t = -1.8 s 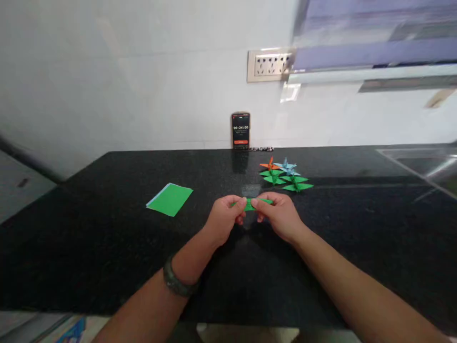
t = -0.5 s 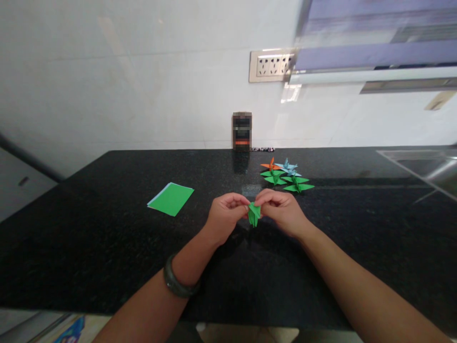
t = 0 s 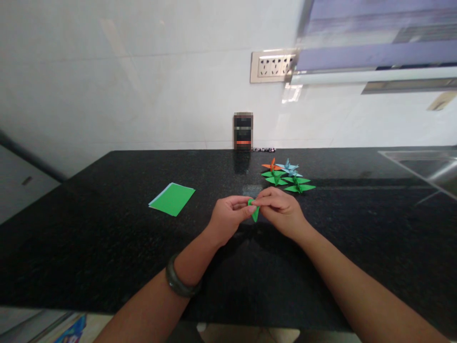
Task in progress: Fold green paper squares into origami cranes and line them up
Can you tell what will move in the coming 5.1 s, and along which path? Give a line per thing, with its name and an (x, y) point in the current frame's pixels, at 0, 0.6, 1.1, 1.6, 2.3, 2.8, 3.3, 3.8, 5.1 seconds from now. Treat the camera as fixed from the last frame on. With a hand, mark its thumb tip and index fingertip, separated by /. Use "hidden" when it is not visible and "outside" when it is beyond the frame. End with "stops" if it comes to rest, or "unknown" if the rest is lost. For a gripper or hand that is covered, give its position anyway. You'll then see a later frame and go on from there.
green origami crane: (254, 210) (252, 207) (250, 209) (255, 204) (248, 202) (246, 205) (241, 206) (241, 206) (254, 199)
left hand: (258, 210)/(255, 201) (253, 204)/(256, 196) (251, 205)/(254, 196) (257, 206)/(254, 199) (255, 206)/(251, 209) (249, 198)/(249, 205) (243, 192)/(244, 203) (243, 193)/(244, 203) (248, 206)/(249, 197)
right hand: (260, 206)/(249, 207) (254, 208)/(253, 203) (253, 206)/(252, 202) (258, 196)/(260, 203) (246, 213)/(251, 223) (247, 210)/(250, 224) (246, 212)/(246, 217) (244, 215)/(244, 217) (258, 204)/(254, 207)

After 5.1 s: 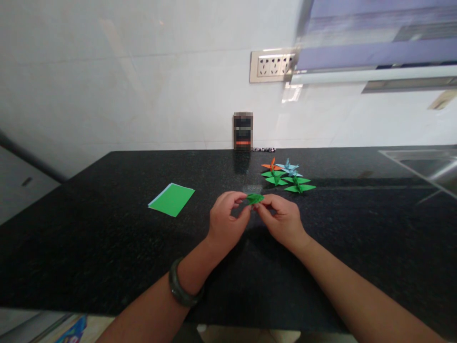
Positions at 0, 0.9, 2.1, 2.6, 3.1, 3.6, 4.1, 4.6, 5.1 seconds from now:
left hand: (249, 206)/(249, 198) (249, 203)/(253, 205) (253, 202)/(251, 205) (253, 202)/(255, 209) (255, 203)/(257, 207) (254, 204)/(257, 208) (252, 209)/(255, 207) (248, 202)/(249, 200) (249, 203)/(250, 213)
right hand: (258, 204)/(254, 207) (254, 206)/(249, 203) (252, 208)/(254, 212) (256, 202)/(258, 197) (257, 202)/(257, 194) (256, 204)/(255, 198) (255, 203)/(255, 194) (254, 211)/(250, 213) (254, 213)/(251, 218)

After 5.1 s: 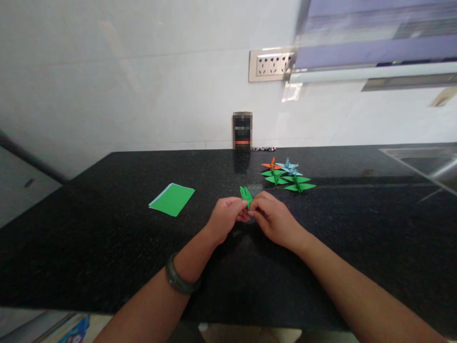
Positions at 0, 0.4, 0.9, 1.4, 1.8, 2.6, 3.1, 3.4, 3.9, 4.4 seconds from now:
green origami crane: (247, 196) (248, 199) (250, 198) (246, 195) (252, 204) (247, 197) (249, 199) (253, 197) stops
left hand: (249, 202)/(250, 212) (251, 203)/(251, 214) (250, 201)/(250, 210) (253, 203)/(256, 201) (252, 211)/(252, 216) (250, 201)/(252, 205) (251, 201)/(255, 208) (253, 202)/(253, 197) (246, 200)/(248, 206) (250, 202)/(249, 203)
right hand: (253, 212)/(251, 217) (252, 203)/(253, 200) (255, 201)/(256, 208) (255, 201)/(252, 198) (257, 201)/(252, 199) (253, 211)/(248, 214) (251, 206)/(254, 208) (253, 203)/(255, 205) (251, 208)/(257, 213) (252, 204)/(251, 208)

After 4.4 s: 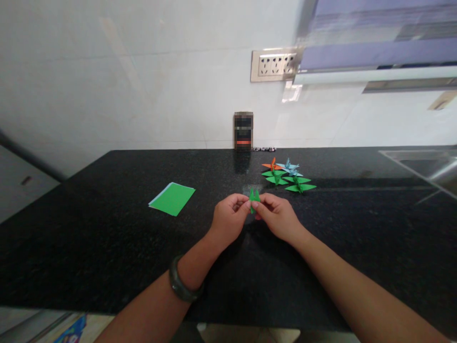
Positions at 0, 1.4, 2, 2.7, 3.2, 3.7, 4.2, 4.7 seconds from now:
green origami crane: (254, 198) (250, 204) (251, 199) (253, 200) (250, 207) (251, 211) stops
left hand: (251, 203)/(250, 204) (253, 200)/(254, 203) (252, 202)/(255, 198) (258, 206)/(256, 200) (250, 200)/(250, 207) (256, 205)/(255, 206) (256, 207)/(255, 215) (257, 205)/(256, 209)

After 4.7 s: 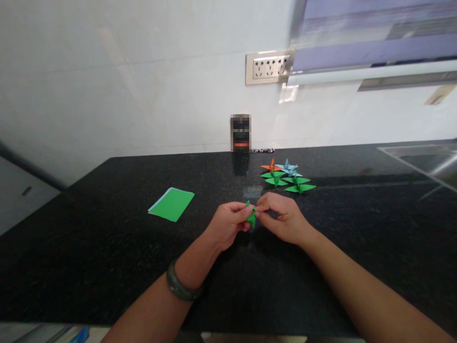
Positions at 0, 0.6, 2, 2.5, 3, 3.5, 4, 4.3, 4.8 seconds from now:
green origami crane: (251, 215) (250, 215) (255, 208) (256, 206) (257, 205) (257, 202) (266, 195) (256, 201) (255, 199)
left hand: (256, 208)/(256, 212) (255, 207)/(252, 214) (254, 207)/(248, 211) (253, 206)/(247, 210) (252, 205)/(250, 210) (249, 202)/(251, 206) (233, 191)/(239, 204) (250, 201)/(250, 208) (246, 201)/(248, 204)
right hand: (259, 213)/(257, 217) (258, 215)/(256, 219) (256, 205)/(261, 208) (259, 202)/(262, 206) (260, 204)/(259, 206) (260, 202)/(259, 202) (267, 194)/(271, 198) (261, 198)/(263, 203) (261, 193)/(266, 200)

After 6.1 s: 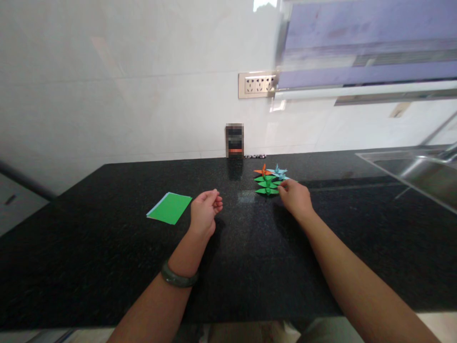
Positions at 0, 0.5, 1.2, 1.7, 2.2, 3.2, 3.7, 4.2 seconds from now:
green paper square: (170, 208) (170, 208) (175, 210) (176, 207) (232, 194) (236, 204) (240, 208) (243, 207)
left hand: (220, 189)/(218, 194) (190, 176)/(190, 180) (186, 208)/(181, 207) (178, 204)/(177, 208) (230, 205)/(228, 209) (232, 199)/(238, 198) (244, 210)/(241, 202) (242, 207)/(240, 205)
right hand: (279, 188)/(279, 188) (268, 192)/(272, 190) (255, 201)/(258, 197) (255, 200)/(257, 198) (255, 189)/(248, 202) (250, 205)/(250, 207) (252, 204)/(256, 207) (251, 201)/(254, 206)

